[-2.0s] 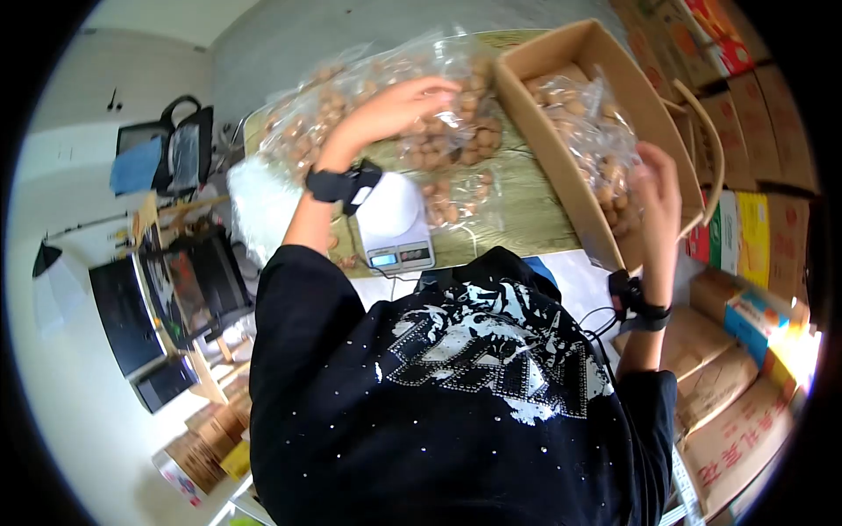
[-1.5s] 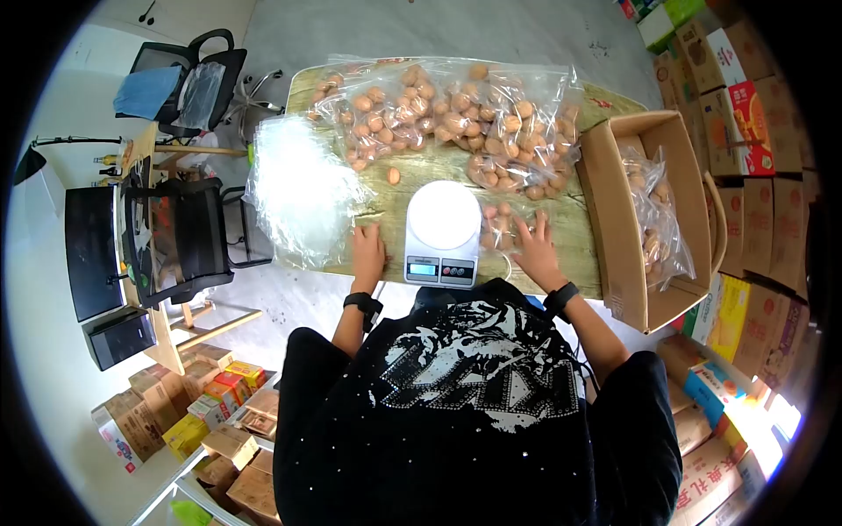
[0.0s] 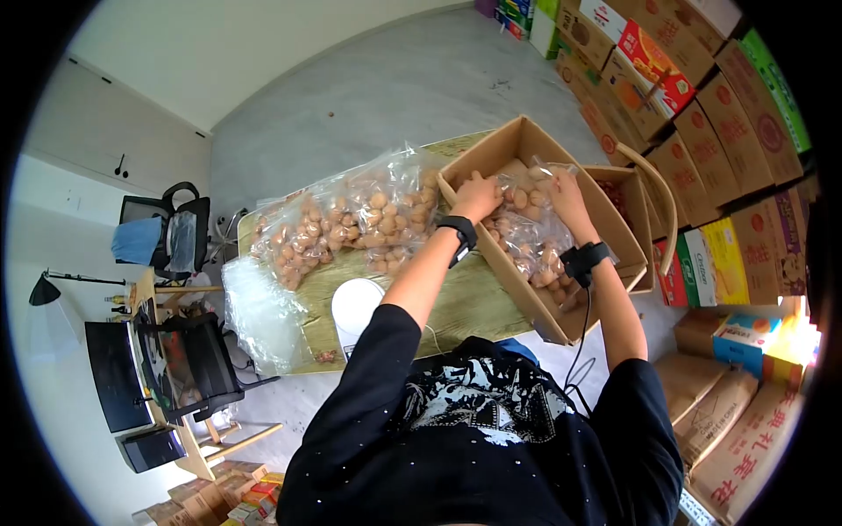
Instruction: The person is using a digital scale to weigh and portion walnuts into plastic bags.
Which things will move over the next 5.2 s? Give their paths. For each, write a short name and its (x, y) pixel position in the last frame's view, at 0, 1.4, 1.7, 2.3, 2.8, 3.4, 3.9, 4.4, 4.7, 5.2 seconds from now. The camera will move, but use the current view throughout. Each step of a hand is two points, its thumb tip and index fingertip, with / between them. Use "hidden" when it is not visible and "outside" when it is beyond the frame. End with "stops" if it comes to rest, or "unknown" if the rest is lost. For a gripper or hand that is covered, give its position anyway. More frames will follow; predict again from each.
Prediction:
bunch of bagged walnuts: (392, 210) (385, 218) (382, 217) (391, 219) (393, 223) (375, 208) (494, 188) (532, 210) (524, 202) (515, 192)
left hand: (500, 197)/(493, 184) (366, 199)/(340, 188) (370, 192)/(357, 180) (371, 188)/(373, 185) (371, 191)/(373, 187) (340, 180)/(345, 175) (471, 132)/(478, 127) (494, 175)/(490, 164) (383, 175)/(383, 176) (334, 204)/(321, 204)
right hand: (552, 186)/(552, 177) (394, 197)/(423, 179) (394, 198)/(422, 179) (405, 200)/(416, 193) (412, 202)/(419, 192) (397, 188)/(414, 181) (539, 177)/(554, 174) (541, 215)/(564, 186) (498, 222)/(504, 189) (374, 208)/(407, 190)

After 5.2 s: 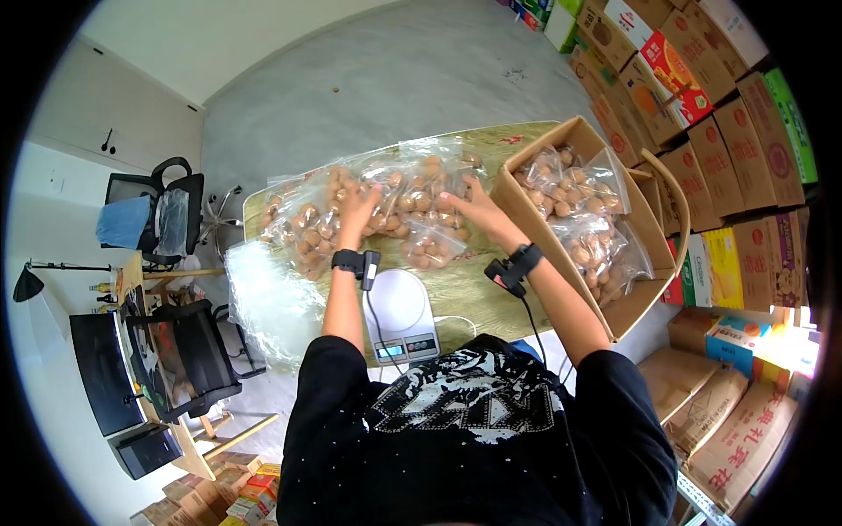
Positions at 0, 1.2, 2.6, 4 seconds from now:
bunch of bagged walnuts: (428, 191) (437, 205) (629, 241) (611, 275)
clear bag of walnuts: hidden (360, 204) (408, 205) (600, 224)
left hand: (377, 187)/(357, 185) (403, 201)/(394, 191) (406, 186)/(393, 175) (629, 238)/(627, 219)
right hand: (444, 197)/(469, 179) (441, 195)/(436, 197) (674, 257)/(664, 242) (659, 291)/(666, 281)

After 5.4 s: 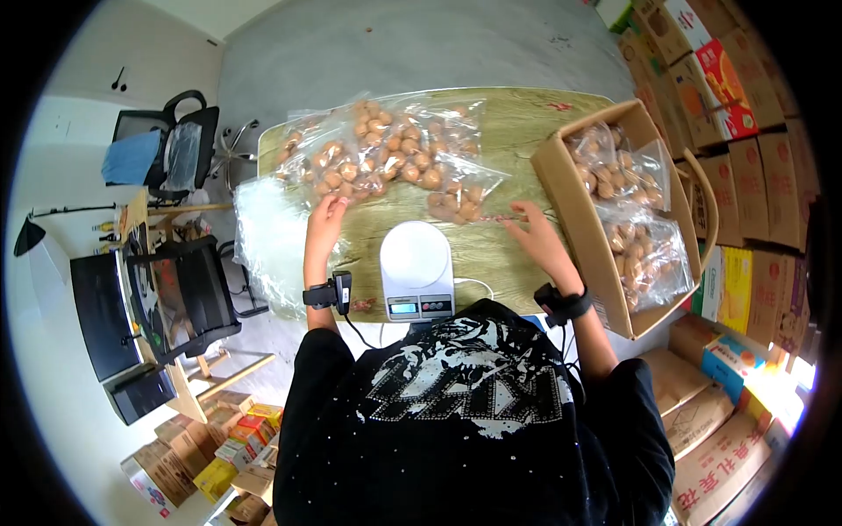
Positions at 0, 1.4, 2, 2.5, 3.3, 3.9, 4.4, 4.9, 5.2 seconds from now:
clear bag of walnuts: (460, 195) (437, 183) (382, 139) (382, 139) (382, 139) hidden hidden hidden hidden
bunch of bagged walnuts: (349, 164) (349, 164) (348, 169) (359, 167) (362, 166) (414, 142) (650, 193) (644, 190) (616, 177)
left hand: (344, 199)/(344, 202) (307, 229)/(310, 229) (303, 206)/(302, 203) (310, 163)/(299, 174) (323, 163)/(314, 158) (369, 127)/(348, 103) (642, 152)/(643, 111) (596, 154)/(591, 127) (461, 192)/(452, 178)
right hand: (505, 224)/(514, 206) (470, 158)/(464, 168) (351, 134)/(364, 136) (358, 119)/(373, 115) (357, 137)/(362, 130) (441, 109)/(431, 97) (693, 196)/(681, 183) (652, 193)/(674, 171) (626, 181)/(640, 154)

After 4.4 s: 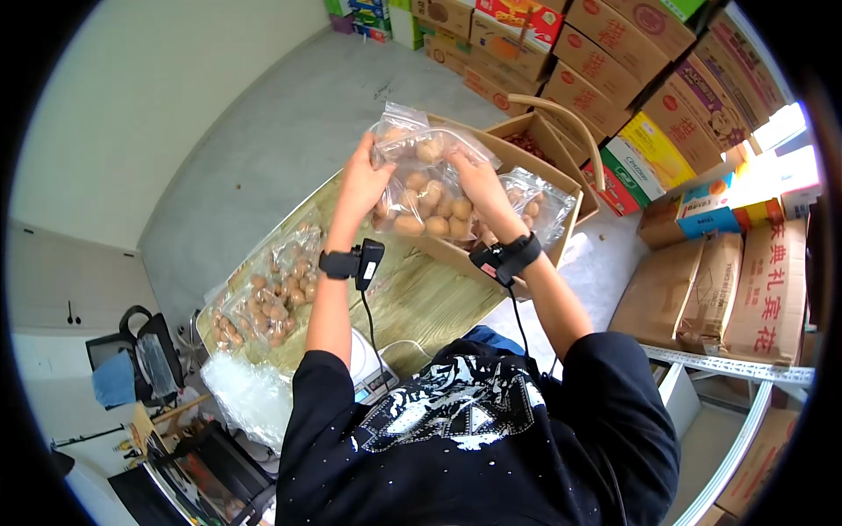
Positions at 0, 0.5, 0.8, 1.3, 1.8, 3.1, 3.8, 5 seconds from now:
bunch of bagged walnuts: (270, 289) (270, 289) (270, 289) (270, 289) (270, 300) (282, 288) (515, 196) (526, 211)
left hand: (390, 163)/(372, 132) (363, 196)/(347, 181) (311, 292)/(303, 286) (236, 337)/(231, 338) (247, 310)/(233, 312) (259, 288)/(264, 294) (506, 171)/(497, 176) (513, 219)/(522, 189)
right hand: (450, 151)/(439, 150) (432, 179)/(434, 145) (424, 185)/(421, 154) (317, 254)/(331, 225) (284, 282)/(297, 258) (289, 280)/(295, 275) (541, 200)/(539, 207) (544, 250)/(552, 230)

